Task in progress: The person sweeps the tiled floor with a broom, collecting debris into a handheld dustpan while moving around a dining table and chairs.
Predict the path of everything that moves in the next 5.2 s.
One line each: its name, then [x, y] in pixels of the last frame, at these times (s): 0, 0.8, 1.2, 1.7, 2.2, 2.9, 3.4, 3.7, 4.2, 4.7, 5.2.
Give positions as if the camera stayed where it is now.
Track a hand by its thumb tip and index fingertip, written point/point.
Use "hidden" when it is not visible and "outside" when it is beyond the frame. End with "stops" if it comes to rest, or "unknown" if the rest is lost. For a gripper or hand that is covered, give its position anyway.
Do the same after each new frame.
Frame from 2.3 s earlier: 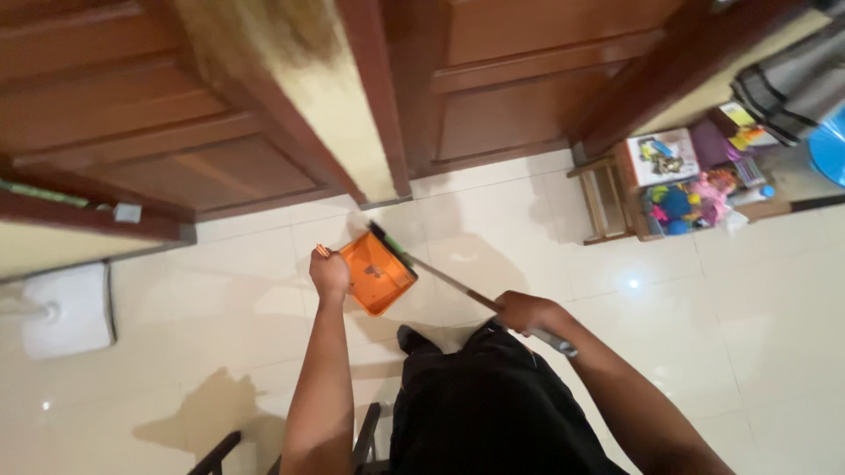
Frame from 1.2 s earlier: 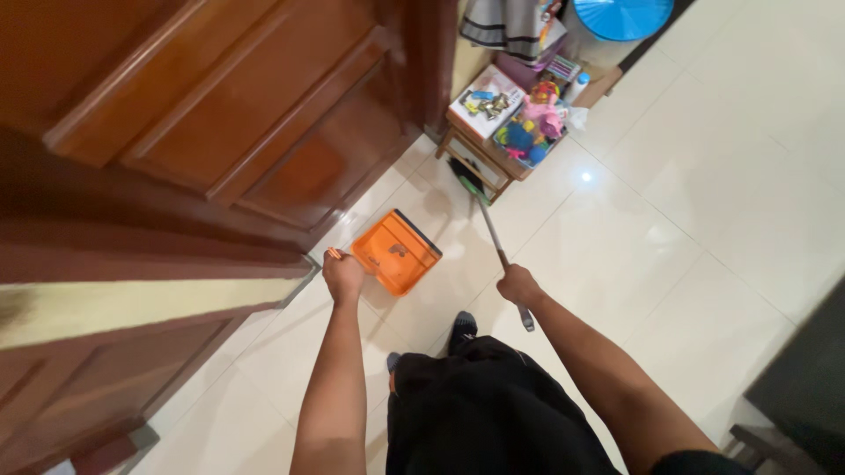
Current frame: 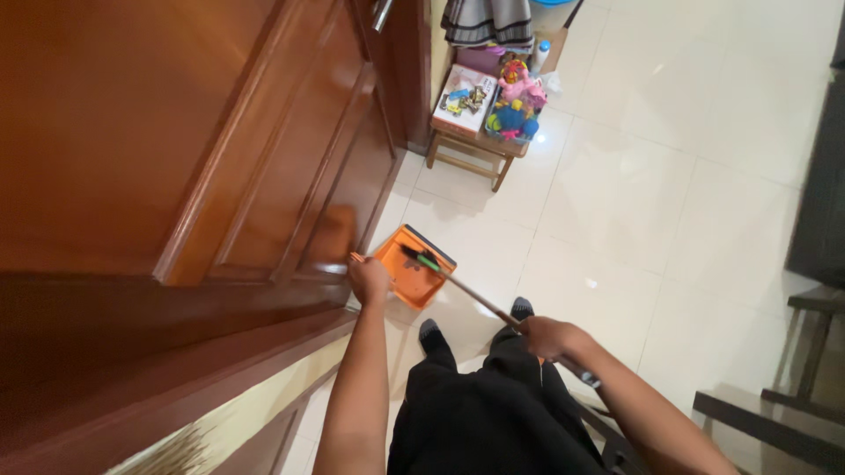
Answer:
orange dustpan: [412, 270] [416, 269] [418, 271] [437, 254] [490, 234] [492, 231] [498, 236] [522, 253] [543, 272] [553, 277] [563, 286]
broom with green head and black bristles: [488, 307] [543, 287] [482, 316] [545, 304] [639, 295] [520, 291] [554, 329] [580, 364] [554, 377] [545, 363] [613, 419]
left hand: [367, 260]/[369, 262] [373, 250]/[372, 247] [373, 244]/[374, 243] [397, 225]/[398, 225] [465, 199]/[460, 201] [477, 184]/[473, 186] [485, 194]/[484, 194] [522, 206]/[518, 207] [550, 233]/[550, 232] [564, 230]/[561, 229] [562, 238]/[563, 236]
right hand: [531, 346]/[522, 337] [547, 336]/[551, 337] [515, 358]/[505, 352] [565, 353]/[565, 346] [626, 336]/[633, 349] [533, 334]/[524, 335] [544, 370]/[536, 373] [549, 395]/[545, 399] [525, 405]/[539, 394] [531, 404]/[525, 401] [580, 455]/[576, 448]

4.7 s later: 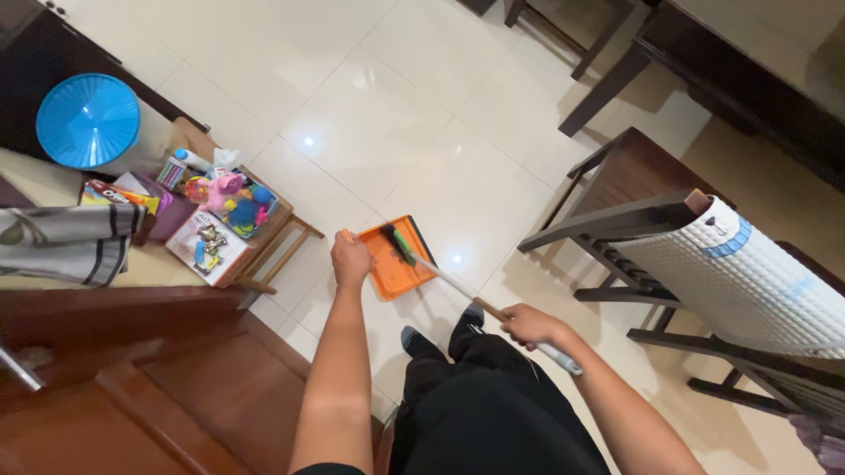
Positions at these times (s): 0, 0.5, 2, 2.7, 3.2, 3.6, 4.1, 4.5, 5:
orange dustpan: [396, 260] [408, 253] [363, 230] [368, 222] [418, 167] [423, 138] [404, 125] [395, 125] [374, 121]
broom with green head and black bristles: [473, 296] [543, 245] [492, 316] [426, 285] [529, 238] [509, 229] [432, 219] [471, 228] [461, 231]
left hand: [354, 237]/[353, 237] [361, 240]/[360, 237] [346, 202]/[345, 199] [353, 170]/[351, 174] [395, 114]/[392, 119] [408, 97]/[403, 101] [388, 78]/[386, 87] [378, 76]/[376, 79] [364, 76]/[361, 80]
right hand: [503, 326]/[500, 327] [563, 289]/[558, 286] [477, 363]/[481, 360] [427, 334]/[423, 332] [511, 281]/[520, 277] [492, 267]/[498, 267] [434, 258]/[427, 263] [446, 267]/[450, 267] [433, 263]/[447, 262]

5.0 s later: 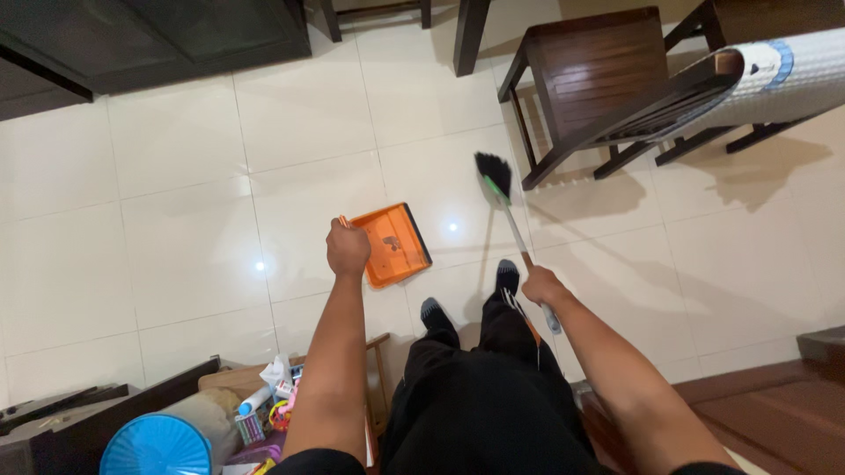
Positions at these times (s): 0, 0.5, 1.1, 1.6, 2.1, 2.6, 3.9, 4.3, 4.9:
orange dustpan: [392, 244] [386, 251] [428, 243] [508, 246] [525, 261] [545, 272] [535, 242] [536, 247] [532, 240]
broom with green head and black bristles: [519, 241] [463, 291] [588, 286] [632, 330] [550, 330] [649, 349] [534, 322] [574, 371] [524, 344]
left hand: [351, 223]/[348, 227] [339, 228]/[339, 233] [396, 211]/[399, 214] [488, 225]/[485, 220] [502, 242]/[496, 238] [521, 236]/[520, 239] [512, 189]/[512, 188] [530, 191]/[527, 191] [525, 189]/[523, 188]
right hand: [531, 286]/[534, 273] [500, 320]/[499, 323] [602, 337]/[596, 336] [622, 368]/[625, 370] [573, 374]/[565, 381] [650, 404]/[639, 399] [522, 367]/[514, 367] [542, 404]/[538, 398] [504, 381]/[500, 378]

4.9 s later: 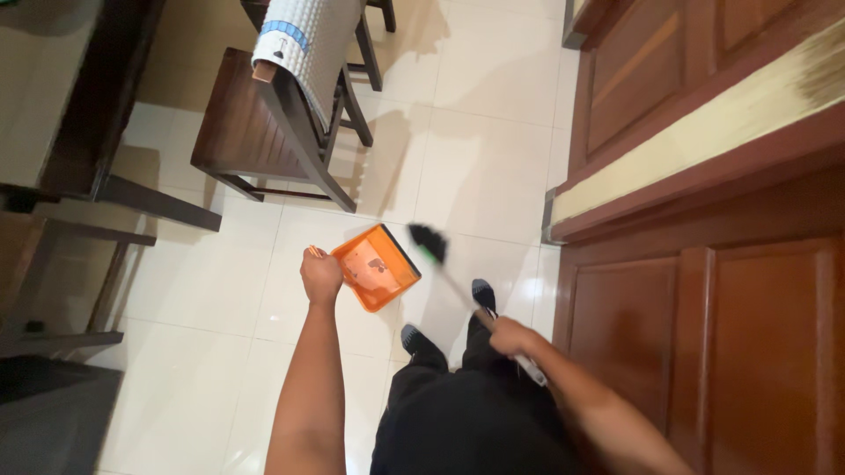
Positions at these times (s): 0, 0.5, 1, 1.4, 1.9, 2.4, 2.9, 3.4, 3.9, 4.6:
orange dustpan: [376, 268] [371, 262] [385, 226] [380, 192] [378, 194] [394, 190] [426, 82] [451, 22] [457, 18] [459, 29]
broom with green head and black bristles: [473, 303] [471, 272] [505, 177] [505, 113] [455, 202] [475, 170] [535, 77] [555, 12] [509, 55] [507, 50]
left hand: [325, 259]/[325, 257] [316, 252]/[317, 252] [321, 232]/[324, 234] [339, 213]/[340, 215] [337, 207]/[338, 209] [364, 167]/[360, 167] [393, 77]/[391, 78] [417, 35]/[416, 37] [409, 16]/[408, 19] [405, 10]/[405, 11]
right hand: [498, 339]/[495, 338] [507, 305]/[498, 304] [514, 212]/[512, 218] [513, 142]/[518, 141] [499, 219]/[498, 219] [517, 187]/[512, 194] [550, 110]/[547, 117] [563, 38]/[565, 49] [536, 80]/[529, 81] [532, 77]/[523, 69]

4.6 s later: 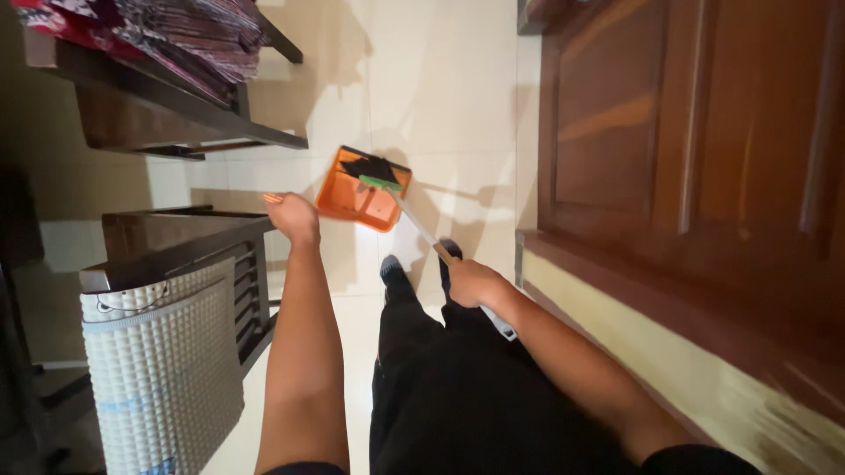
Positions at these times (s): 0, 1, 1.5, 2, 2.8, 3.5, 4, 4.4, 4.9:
orange dustpan: [363, 193] [350, 214] [347, 228] [343, 236] [341, 238] [344, 210] [347, 209] [355, 199] [350, 108]
broom with green head and black bristles: [425, 235] [475, 152] [400, 267] [428, 268] [442, 200] [459, 130] [424, 209] [447, 180] outside
left hand: [287, 200]/[289, 196] [287, 214]/[287, 212] [287, 216]/[284, 214] [282, 220]/[280, 217] [290, 221]/[286, 217] [291, 220]/[286, 216] [289, 214]/[285, 213] [284, 180]/[280, 182] [283, 108]/[283, 112]
right hand: [458, 283]/[448, 253] [476, 221]/[483, 198] [429, 314]/[422, 293] [465, 329]/[464, 327] [453, 263]/[448, 256] [483, 172]/[486, 162] [469, 227]/[473, 228] [492, 202]/[490, 208] [489, 50]/[486, 57]

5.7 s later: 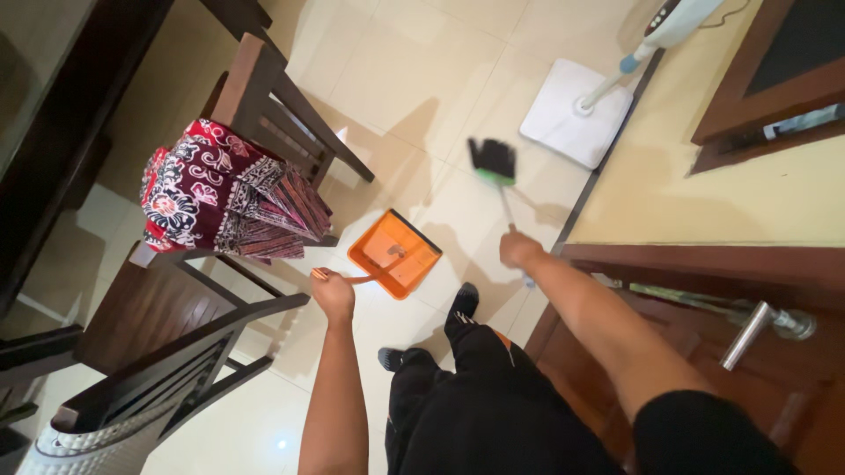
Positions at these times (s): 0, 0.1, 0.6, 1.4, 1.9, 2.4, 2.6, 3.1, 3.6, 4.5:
orange dustpan: [395, 253] [395, 255] [393, 258] [393, 247] [385, 271] [318, 340] [285, 381] outside outside outside
broom with green head and black bristles: [507, 211] [494, 226] [493, 271] [513, 156] [445, 305] [423, 366] [407, 355] [368, 397] outside outside
left hand: [326, 272]/[329, 272] [328, 268]/[329, 268] [329, 245]/[328, 245] [327, 269]/[331, 271] [334, 278]/[333, 276] [276, 363]/[279, 360] [249, 411]/[251, 409] outside outside outside
right hand: [509, 251]/[510, 247] [516, 273]/[512, 251] [535, 298]/[535, 304] [523, 190]/[522, 164] [481, 338]/[472, 332] [450, 414]/[452, 406] [430, 404]/[438, 397] [399, 417]/[406, 421] outside outside

